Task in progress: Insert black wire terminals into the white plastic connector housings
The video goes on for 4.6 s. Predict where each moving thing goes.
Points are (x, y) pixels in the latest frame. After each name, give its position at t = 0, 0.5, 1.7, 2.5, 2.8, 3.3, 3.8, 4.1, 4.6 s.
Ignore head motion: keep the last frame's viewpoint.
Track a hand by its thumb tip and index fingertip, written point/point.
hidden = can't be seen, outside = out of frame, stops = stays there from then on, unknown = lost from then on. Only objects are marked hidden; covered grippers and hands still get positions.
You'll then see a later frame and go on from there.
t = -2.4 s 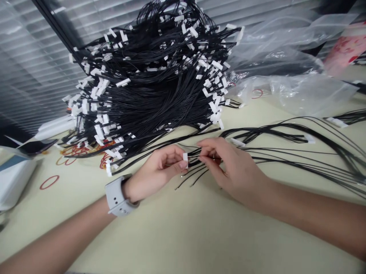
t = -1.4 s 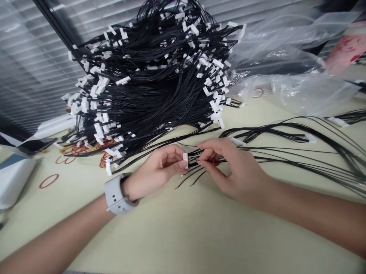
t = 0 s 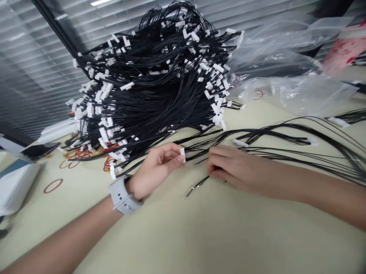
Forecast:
white plastic connector housing: (182, 155) (182, 155) (181, 154) (185, 157) (186, 158) (188, 159) (191, 163) (186, 157) (186, 157)
black wire harness bundle: (257, 139) (252, 137) (251, 134) (255, 137) (258, 137) (260, 137) (263, 138) (268, 132) (256, 137)
left hand: (188, 157)/(187, 156) (187, 157)/(186, 156) (186, 155)/(185, 155) (192, 159)/(190, 158) (192, 161)/(190, 160) (195, 162)/(193, 163) (198, 167)/(196, 167) (192, 158)/(189, 159) (192, 159)/(189, 160)
right hand: (214, 170)/(216, 177) (214, 161)/(213, 167) (214, 146)/(215, 152) (211, 155)/(204, 154) (211, 161)/(205, 161) (212, 160)/(203, 160) (210, 166)/(202, 167) (222, 142)/(213, 145) (214, 162)/(213, 169)

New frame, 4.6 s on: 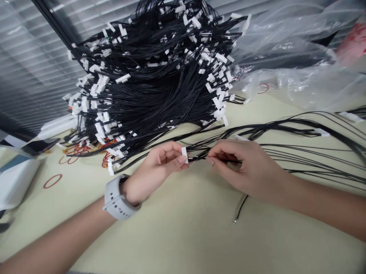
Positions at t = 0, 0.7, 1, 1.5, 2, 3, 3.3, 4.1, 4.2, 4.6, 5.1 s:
white plastic connector housing: (185, 155) (186, 156) (187, 157) (190, 162) (190, 162) (194, 161) (194, 161) (190, 163) (191, 164) (194, 164) (180, 146)
black wire harness bundle: (260, 133) (261, 134) (262, 134) (262, 134) (263, 133) (268, 133) (267, 133) (259, 134) (259, 134) (264, 136) (264, 129)
left hand: (191, 157)/(188, 158) (192, 158)/(189, 159) (193, 159)/(191, 161) (196, 166)/(195, 165) (196, 166)/(196, 165) (196, 166)/(197, 167) (196, 164)/(197, 166) (194, 165)/(194, 165) (195, 166)/(195, 165) (200, 169)/(197, 169) (186, 147)/(182, 149)
right hand: (214, 160)/(213, 166) (215, 159)/(213, 166) (214, 161)/(213, 167) (212, 164)/(208, 170) (212, 164)/(210, 169) (208, 164)/(212, 171) (210, 162)/(214, 169) (209, 163)/(210, 170) (209, 163)/(209, 170) (207, 163)/(207, 168) (224, 174)/(229, 185)

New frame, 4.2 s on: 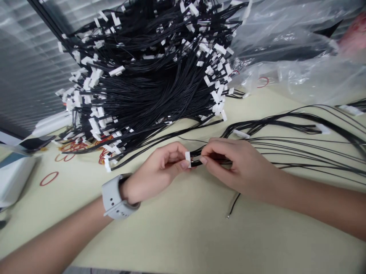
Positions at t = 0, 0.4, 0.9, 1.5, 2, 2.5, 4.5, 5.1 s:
white plastic connector housing: (188, 159) (191, 159) (176, 141) (174, 141) (175, 144) (172, 143) (174, 146) (173, 146)
black wire harness bundle: (257, 128) (262, 129) (262, 122) (260, 121) (259, 122) (251, 119) (224, 127) (224, 125)
loose pair of black wires: hidden hidden (217, 174) (211, 161) (213, 167) (234, 159) stops
left hand: (192, 161)/(192, 161) (197, 164)/(194, 165) (182, 142)/(179, 144) (179, 143)/(177, 144) (180, 147)/(181, 141) (178, 144)/(177, 139) (178, 147)/(179, 142) (177, 147)/(178, 140)
right hand: (206, 158)/(206, 165) (204, 158)/(204, 163) (221, 169)/(226, 180) (225, 154)/(225, 161) (224, 161)/(226, 169) (218, 147)/(221, 154) unknown

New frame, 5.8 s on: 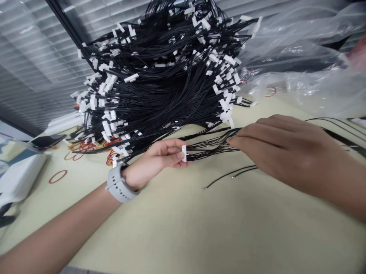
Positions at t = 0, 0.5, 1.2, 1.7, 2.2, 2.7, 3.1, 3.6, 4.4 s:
white plastic connector housing: (184, 153) (183, 152) (187, 155) (194, 163) (193, 163) (194, 163) (194, 165) (197, 164) (193, 160)
black wire harness bundle: (234, 134) (237, 133) (259, 134) (262, 137) (261, 137) (262, 137) (263, 138) (270, 138) (269, 137)
left hand: (190, 156)/(189, 147) (188, 153)/(188, 145) (190, 155)/(192, 149) (198, 165)/(201, 158) (198, 164)/(201, 158) (198, 164)/(200, 158) (200, 168)/(200, 161) (203, 166)/(202, 159) (199, 162)/(199, 157)
right hand: (247, 141)/(235, 146) (243, 145)/(240, 155) (227, 160)/(226, 148) (215, 167)/(213, 174) (216, 169)/(215, 173) (218, 168)/(217, 174) (216, 170)/(215, 176) (216, 166)/(218, 168) (221, 163)/(216, 167)

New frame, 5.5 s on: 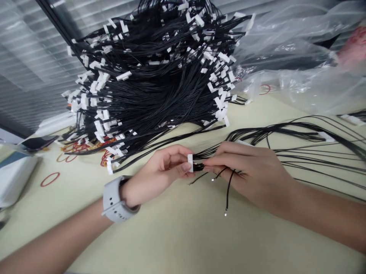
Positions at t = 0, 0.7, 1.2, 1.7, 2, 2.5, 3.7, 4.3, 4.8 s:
black wire harness bundle: (257, 135) (260, 135) (261, 137) (259, 136) (259, 136) (260, 135) (258, 137) (259, 137) (268, 134)
right hand: (213, 163)/(206, 168) (213, 164)/(201, 166) (223, 152)/(208, 152) (214, 159)/(210, 165) (213, 160)/(209, 164) (209, 162)/(206, 164) (214, 157)/(212, 162) (214, 161)/(212, 165) (211, 160)/(211, 149)

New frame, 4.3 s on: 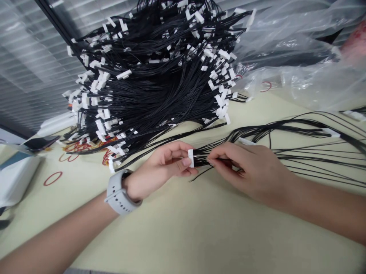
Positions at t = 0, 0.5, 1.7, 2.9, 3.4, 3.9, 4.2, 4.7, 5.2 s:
white plastic connector housing: (191, 158) (191, 157) (160, 131) (178, 149) (186, 162) (188, 165) (189, 165) (189, 167) (189, 169)
black wire harness bundle: (260, 133) (270, 129) (238, 119) (244, 134) (256, 130) (258, 133) stops
loose pair of black wires: hidden hidden (282, 158) (283, 165) (301, 172) (293, 170) stops
left hand: (195, 159)/(196, 154) (193, 158)/(198, 150) (171, 132)/(169, 133) (187, 153)/(191, 146) (194, 166)/(202, 164) (195, 168)/(205, 169) (194, 169)/(205, 169) (196, 171)/(207, 170) (196, 173)/(207, 173)
right hand: (215, 159)/(213, 162) (212, 157)/(212, 146) (244, 120)/(243, 103) (222, 167)/(212, 175) (211, 159)/(212, 170) (211, 161)/(210, 171) stops

